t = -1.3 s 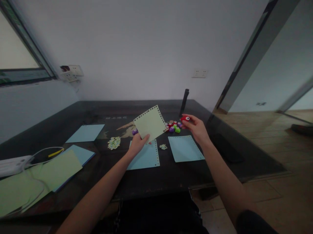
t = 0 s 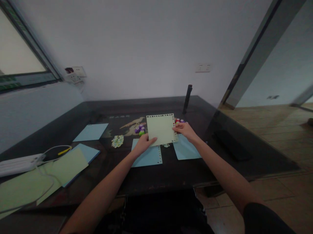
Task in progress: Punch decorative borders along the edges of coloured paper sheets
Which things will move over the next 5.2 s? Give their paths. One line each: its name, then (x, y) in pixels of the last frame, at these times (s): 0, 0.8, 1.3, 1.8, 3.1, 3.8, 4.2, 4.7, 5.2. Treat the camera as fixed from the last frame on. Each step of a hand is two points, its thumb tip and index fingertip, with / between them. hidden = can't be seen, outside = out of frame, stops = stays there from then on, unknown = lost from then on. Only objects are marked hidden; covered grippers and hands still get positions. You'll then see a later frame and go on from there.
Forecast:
light green sheet with punched border: (161, 129) (183, 130) (190, 145) stops
left hand: (157, 138)/(156, 137) (169, 131)/(166, 130) (177, 146)/(175, 143) (176, 148)/(176, 145) (179, 141)/(178, 135) (143, 140)/(145, 137) (145, 144)/(144, 137) stops
right hand: (172, 129)/(174, 129) (194, 129)/(195, 126) (200, 143)/(199, 138) (199, 144)/(198, 140) (201, 141)/(200, 140) (160, 137)/(158, 134) (155, 146)/(155, 138) (155, 145)/(155, 139) (157, 140)/(156, 136)

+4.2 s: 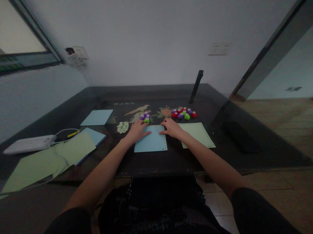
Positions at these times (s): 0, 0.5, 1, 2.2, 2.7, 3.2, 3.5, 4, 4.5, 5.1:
light blue sheet with punched border: (151, 138) (151, 138) (151, 138) (152, 126) (154, 116) (154, 114) (155, 115) (167, 102) (174, 105) (176, 104)
left hand: (150, 132)/(149, 125) (150, 132)/(150, 126) (150, 133)/(148, 126) (145, 119)/(143, 114) (145, 119)/(145, 120) (145, 118)/(144, 120) (145, 119)/(145, 120) (143, 118)/(144, 117) (142, 115)/(144, 112) (145, 115)/(148, 114)
right hand: (160, 134)/(161, 126) (160, 133)/(161, 127) (162, 128)/(161, 124) (163, 120)/(165, 121) (163, 121)/(165, 122) (163, 124)/(163, 124) (163, 124)/(164, 125) (172, 115)/(173, 117) (175, 119)/(176, 119) (176, 119)/(177, 118)

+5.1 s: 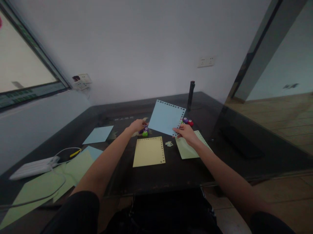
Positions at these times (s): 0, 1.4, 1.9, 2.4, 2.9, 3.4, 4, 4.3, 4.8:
light blue sheet with punched border: (167, 118) (171, 113) (168, 115) (166, 128) stops
purple craft punch: (145, 126) (167, 135) stops
left hand: (144, 128)/(146, 127) (166, 134)/(168, 133) (168, 136)/(167, 134) stops

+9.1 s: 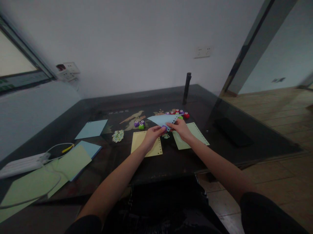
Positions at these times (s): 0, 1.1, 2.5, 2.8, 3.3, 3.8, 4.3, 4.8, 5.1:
light blue sheet with punched border: (164, 120) (167, 117) (183, 98) (184, 99) (188, 101) (174, 112) (176, 113) (184, 117) (189, 129)
purple craft punch: (164, 127) (163, 132) (166, 122) (169, 120) stops
left hand: (167, 129)/(166, 129) (162, 128)/(167, 128) (169, 125)/(167, 123) (170, 123)/(170, 120) (170, 123)/(170, 118) (158, 109)/(160, 116) (162, 116)/(161, 121) (169, 120)/(169, 124) (175, 130)/(174, 135)
right hand: (166, 123)/(168, 124) (169, 120)/(171, 120) (184, 108)/(184, 107) (186, 107)/(186, 106) (189, 112)/(189, 111) (181, 120)/(179, 119) (184, 117)/(183, 117) (194, 118)/(196, 115) (196, 127)/(197, 121)

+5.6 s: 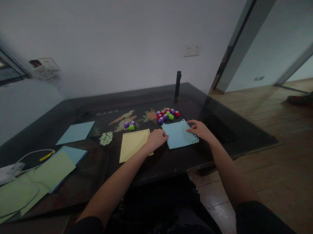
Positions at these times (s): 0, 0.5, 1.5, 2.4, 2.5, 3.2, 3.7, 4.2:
left hand: (168, 136)/(165, 140) (167, 137)/(165, 141) (162, 131)/(164, 128) (153, 127)/(155, 126) (143, 128)/(144, 128) (134, 140)/(131, 131) stops
right hand: (187, 131)/(186, 124) (188, 131)/(188, 126) (189, 128)/(190, 127) (188, 123)/(188, 122) (184, 123)/(182, 121) (146, 136)/(147, 129) (146, 137)/(146, 130) (149, 135)/(147, 131)

